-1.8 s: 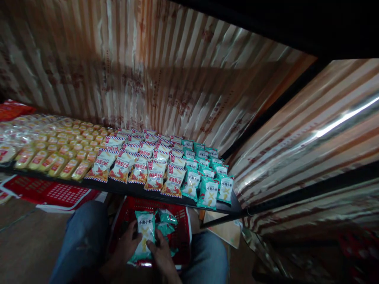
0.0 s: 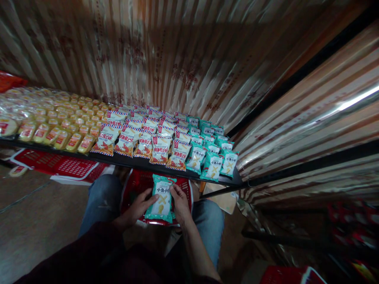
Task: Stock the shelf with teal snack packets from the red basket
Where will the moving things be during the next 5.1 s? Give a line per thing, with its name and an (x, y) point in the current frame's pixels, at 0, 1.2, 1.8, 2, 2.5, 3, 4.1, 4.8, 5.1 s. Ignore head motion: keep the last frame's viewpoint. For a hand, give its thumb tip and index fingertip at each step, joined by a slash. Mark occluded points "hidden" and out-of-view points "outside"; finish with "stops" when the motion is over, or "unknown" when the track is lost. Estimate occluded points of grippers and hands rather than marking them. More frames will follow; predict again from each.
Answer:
teal snack packet: (161, 198) (159, 197) (160, 193) (152, 192) (152, 198) (150, 197) (158, 203) (163, 205) (164, 206)
left hand: (160, 196)/(161, 192) (156, 192)/(157, 195) (154, 193)/(155, 192) (155, 194)/(154, 191) (151, 188)/(151, 188) unknown
right hand: (170, 187)/(169, 186) (164, 197)/(162, 192) (159, 201)/(164, 190) (152, 208)/(154, 194) (160, 199)/(160, 197) (159, 202)/(159, 197) (170, 191)/(167, 194) (176, 191)/(172, 193) (177, 191)/(172, 194)

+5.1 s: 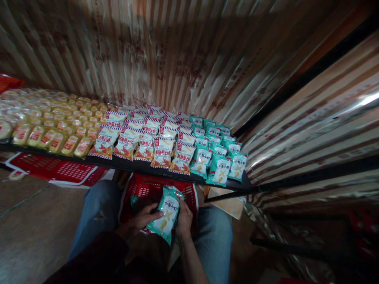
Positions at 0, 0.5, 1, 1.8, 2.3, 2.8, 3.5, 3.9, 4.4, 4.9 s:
teal snack packet: (166, 215) (167, 216) (162, 209) (158, 208) (159, 208) (187, 201) (218, 191) (211, 191) (173, 210) hidden
left hand: (163, 213)/(165, 209) (164, 214)/(166, 211) (161, 206)/(163, 204) (161, 204)/(160, 202) (159, 205)/(158, 199) (190, 201)/(182, 189) (218, 190)/(215, 182) (208, 191)/(204, 176) (174, 201)/(173, 195) (160, 178)/(166, 167)
right hand: (180, 198)/(176, 200) (180, 199)/(176, 203) (172, 203)/(169, 199) (164, 210)/(163, 200) (166, 209)/(162, 203) (198, 203)/(197, 192) (210, 200)/(225, 190) (204, 197)/(219, 188) (172, 214)/(177, 196) (179, 181)/(184, 168)

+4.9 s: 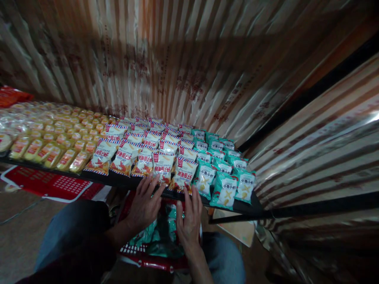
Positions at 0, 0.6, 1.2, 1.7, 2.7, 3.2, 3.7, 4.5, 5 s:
left hand: (158, 199)/(165, 186) (135, 178)/(137, 164) (131, 170)/(129, 156) (129, 166)/(126, 153) (133, 162)/(130, 149) (133, 161)/(130, 148) (132, 161)/(130, 147) (127, 165)/(123, 155) (127, 166)/(122, 153)
right hand: (180, 204)/(184, 189) (146, 176)/(142, 163) (141, 154)/(143, 144) (139, 152)/(138, 142) (138, 133)/(136, 136) (140, 131)/(138, 133) (140, 130)/(138, 129) (111, 140)/(110, 142) (133, 164)/(135, 154)

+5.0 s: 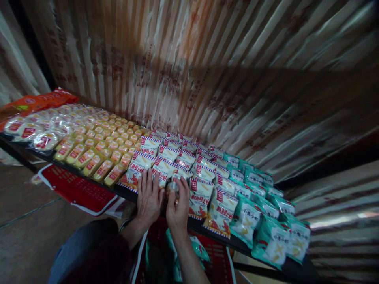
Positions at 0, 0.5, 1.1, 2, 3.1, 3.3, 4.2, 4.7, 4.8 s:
left hand: (160, 188)/(158, 173) (169, 194)/(173, 184) (168, 190)/(167, 176) (169, 192)/(171, 180) (199, 216)/(202, 199) (201, 216)/(204, 201) (205, 213)/(210, 199) (212, 206)/(216, 192) (210, 205)/(215, 191)
right hand: (173, 191)/(175, 179) (175, 204)/(179, 192) (173, 205)/(175, 191) (182, 207)/(188, 192) (207, 191)/(211, 180) (206, 184)/(210, 174) (208, 165)/(205, 162) (214, 156)/(209, 154) (212, 154)/(208, 155)

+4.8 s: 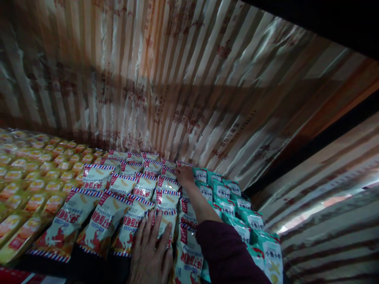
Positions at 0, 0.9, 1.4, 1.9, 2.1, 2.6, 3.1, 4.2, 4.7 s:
left hand: (170, 246)/(173, 224) (171, 245)/(172, 222) (169, 241)/(170, 222) (170, 246)/(171, 224) (169, 252)/(172, 231) outside outside/(174, 274) (154, 264)/(167, 245) (144, 264)/(167, 247)
right hand: (176, 170)/(173, 172) (163, 163)/(159, 162) (149, 159)/(152, 154) (160, 160)/(156, 159) (177, 169)/(173, 162) outside/(206, 283) outside/(198, 266) outside/(192, 261) outside/(193, 262)

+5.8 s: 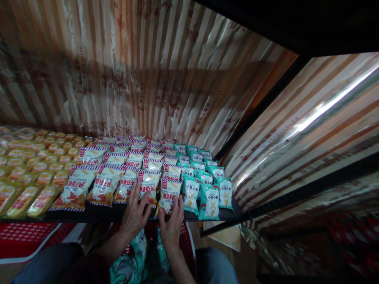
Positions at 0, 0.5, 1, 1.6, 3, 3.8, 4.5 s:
left hand: (148, 204)/(151, 191) (146, 202)/(150, 192) (146, 201)/(150, 192) (149, 202)/(152, 187) (148, 200)/(151, 184) (152, 202)/(154, 186) (161, 206)/(163, 192)
right hand: (163, 208)/(176, 196) (166, 208)/(177, 196) (165, 202)/(177, 191) (164, 204)/(174, 192) (163, 202)/(173, 189) unknown

